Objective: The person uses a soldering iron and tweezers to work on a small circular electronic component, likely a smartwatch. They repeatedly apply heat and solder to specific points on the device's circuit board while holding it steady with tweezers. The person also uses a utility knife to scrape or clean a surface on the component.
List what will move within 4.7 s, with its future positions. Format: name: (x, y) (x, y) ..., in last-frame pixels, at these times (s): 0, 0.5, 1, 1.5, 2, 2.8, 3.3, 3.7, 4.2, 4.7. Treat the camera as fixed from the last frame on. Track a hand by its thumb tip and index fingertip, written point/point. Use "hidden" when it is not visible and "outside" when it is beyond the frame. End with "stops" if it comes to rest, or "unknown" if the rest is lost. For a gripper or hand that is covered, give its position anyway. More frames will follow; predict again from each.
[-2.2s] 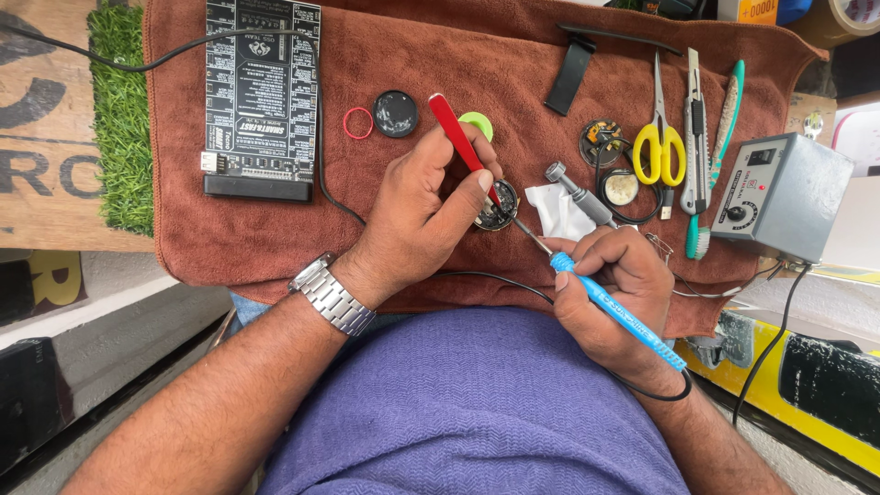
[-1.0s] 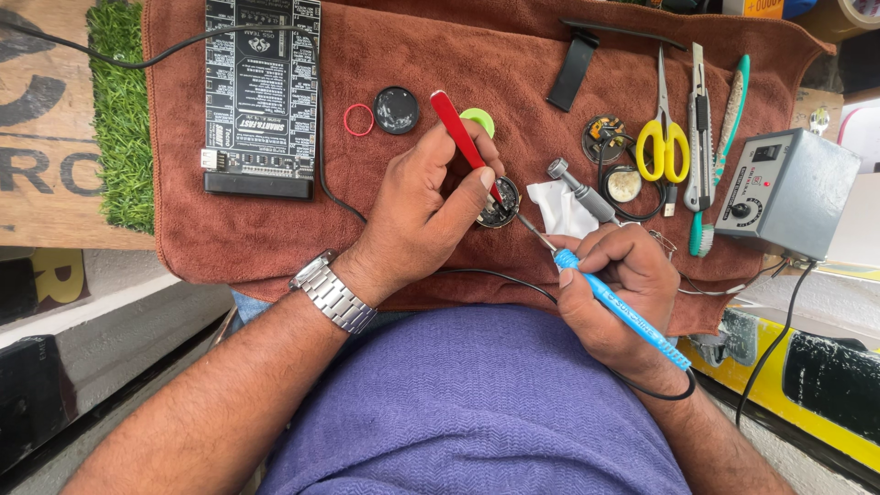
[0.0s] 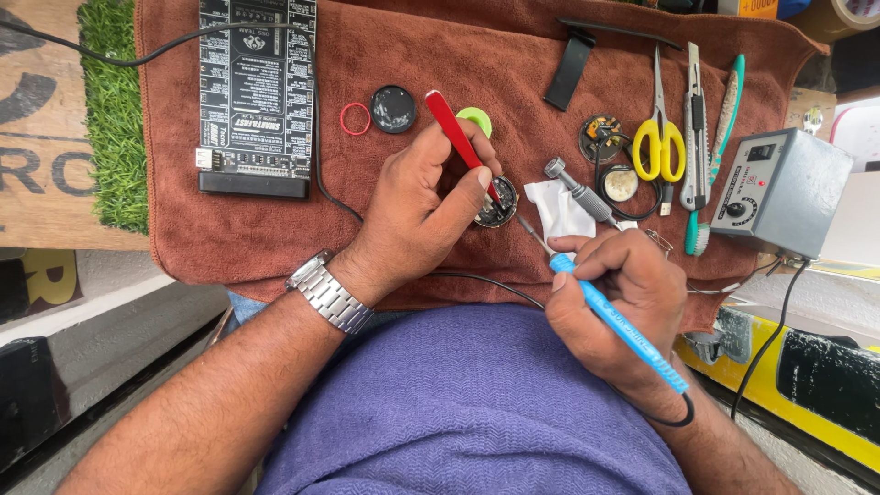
blue soldering iron: (605, 308) (594, 308) (590, 306) (590, 309) (629, 308) (656, 306) (667, 305) (667, 311) (625, 332) (590, 317)
red tweezers: (462, 144) (466, 145) (464, 147) (466, 148) (458, 139) (510, 158) (522, 184) (512, 176) (444, 136) (448, 143)
round open smartwatch body: (494, 201) (494, 201) (494, 201) (494, 201) (494, 201) (506, 201) (508, 211) stops
left hand: (486, 173)/(487, 153) (489, 175)/(490, 155) (488, 176)/(490, 156) (489, 177)/(491, 157) (477, 172)/(483, 149) (512, 231)/(492, 162) (504, 242)/(508, 170) (515, 248)/(498, 180) (471, 182)/(473, 146) (471, 183)/(474, 162)
right hand: (560, 273)/(584, 272) (546, 275)/(572, 273) (545, 274)/(571, 272) (545, 274)/(571, 274) (596, 264)/(625, 268) (628, 262)/(656, 265) (637, 256)/(662, 264) (636, 268)/(661, 272) (584, 299)/(607, 296) (545, 291)/(568, 289)

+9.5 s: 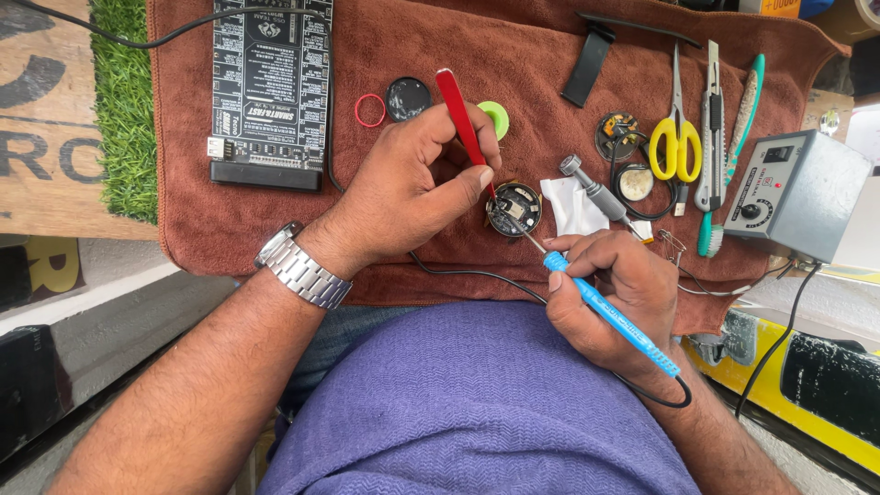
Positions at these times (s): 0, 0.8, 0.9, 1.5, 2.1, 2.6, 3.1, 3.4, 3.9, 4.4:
blue soldering iron: (598, 302) (596, 303) (596, 303) (611, 320) (629, 318) (629, 316) (628, 316) (612, 312) (606, 306) (605, 300)
right hand: (551, 274)/(576, 269) (549, 275)/(574, 271) (550, 274)/(574, 271) (565, 288)/(589, 288) (590, 280)/(612, 278) (588, 279)/(611, 276) (585, 280)/(610, 278) (567, 283)/(588, 282) (562, 276)/(582, 275) (560, 269)/(580, 268)

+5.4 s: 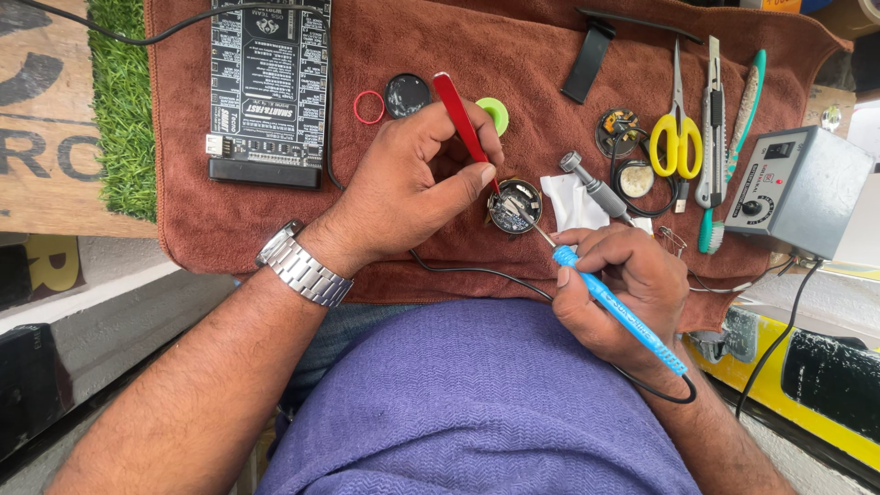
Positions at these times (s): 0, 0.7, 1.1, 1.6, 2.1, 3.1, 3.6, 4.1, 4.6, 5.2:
blue soldering iron: (608, 298) (603, 296) (602, 295) (600, 296) (603, 298) (604, 300) (607, 299) (671, 317) (681, 326) (745, 258)
red tweezers: (467, 133) (467, 135) (467, 134) (469, 133) (467, 132) (466, 133) (468, 133) (457, 114) (443, 118) (453, 122)
left hand: (491, 172)/(493, 151) (490, 174)/(492, 153) (490, 174)/(492, 153) (491, 174)/(493, 150) (490, 173)/(493, 149) (490, 174)/(493, 150) (494, 173)/(496, 150) (479, 160)/(487, 123) (461, 158)/(484, 102) (474, 160)/(472, 50)
right hand: (561, 268)/(582, 265) (557, 268)/(577, 265) (557, 266)/(577, 265) (556, 268)/(576, 265) (556, 270)/(579, 267) (559, 270)/(580, 267) (562, 266)/(584, 264) (640, 273)/(679, 270) (646, 294)/(665, 270) (737, 231)/(738, 222)

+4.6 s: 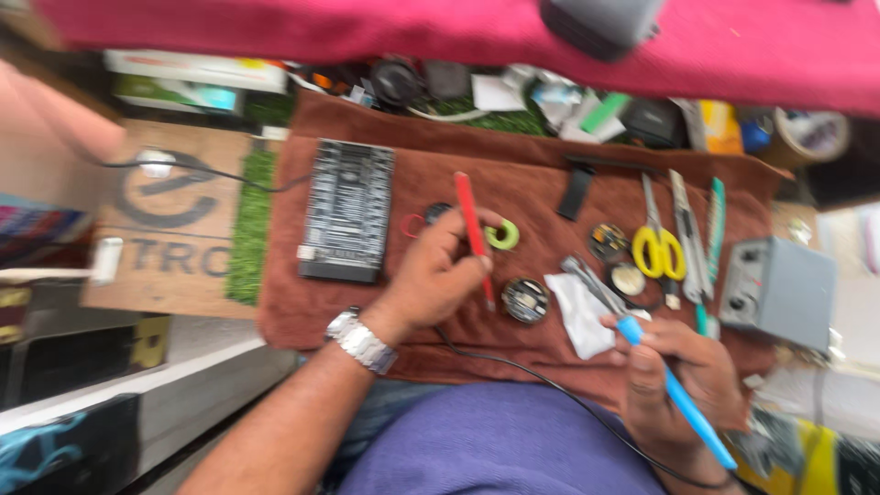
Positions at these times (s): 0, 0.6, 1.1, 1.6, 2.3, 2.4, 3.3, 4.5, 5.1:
blue soldering iron: (670, 384) (716, 330) (713, 331) (675, 346) (638, 343) (637, 341) (660, 351) (638, 386) (633, 390)
red tweezers: (474, 237) (481, 239) (483, 236) (488, 231) (482, 252) (484, 253) (486, 258) (467, 247) (475, 253)
left hand: (488, 262)/(502, 225) (497, 263)/(492, 195) (497, 258)/(490, 192) (493, 247)/(500, 202) (491, 263)/(487, 252) (494, 265)/(492, 255) (495, 269)/(492, 257) (482, 268)/(481, 245) (488, 272)/(488, 255)
right hand: (636, 357)/(650, 339) (703, 308)/(704, 302) (717, 315)/(710, 312) (649, 347)/(654, 329) (607, 324)/(614, 315) (604, 323)/(611, 315) (627, 330)/(631, 327) (604, 368)/(612, 357) (597, 370)/(605, 361)

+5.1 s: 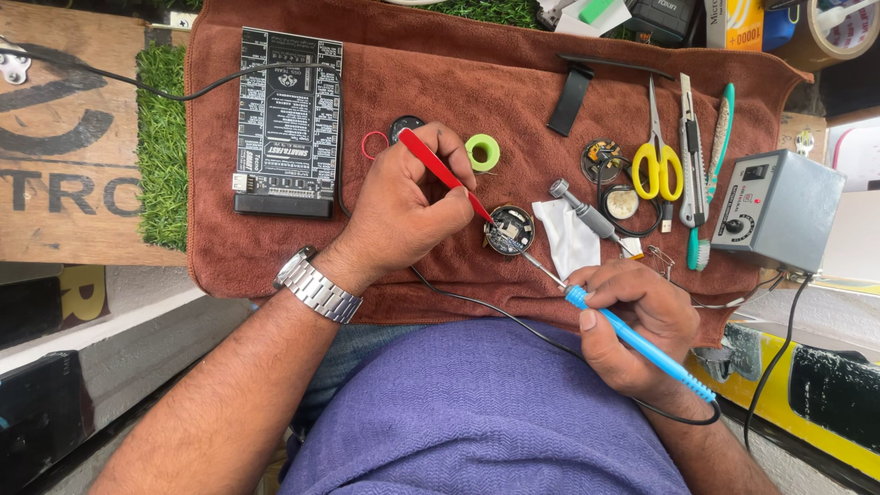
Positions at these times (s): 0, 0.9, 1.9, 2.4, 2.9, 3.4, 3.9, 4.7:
blue soldering iron: (623, 330) (626, 316) (615, 309) (608, 304) (664, 252) (661, 252) (660, 255) (639, 271)
red tweezers: (447, 176) (438, 168) (441, 171) (443, 171) (421, 166) hidden hidden (350, 31)
left hand: (463, 199)/(463, 178) (461, 192)/(457, 172) (461, 195)/(459, 176) (462, 194)/(460, 178) (433, 171)/(435, 157) outside outside (388, 48)/(396, 34)
right hand: (584, 309)/(593, 299) (579, 296)/(594, 286) (569, 288)/(584, 281) (561, 285)/(575, 275) (659, 238)/(665, 220) (651, 227)/(656, 215) (650, 223)/(651, 212) (596, 256)/(615, 244)

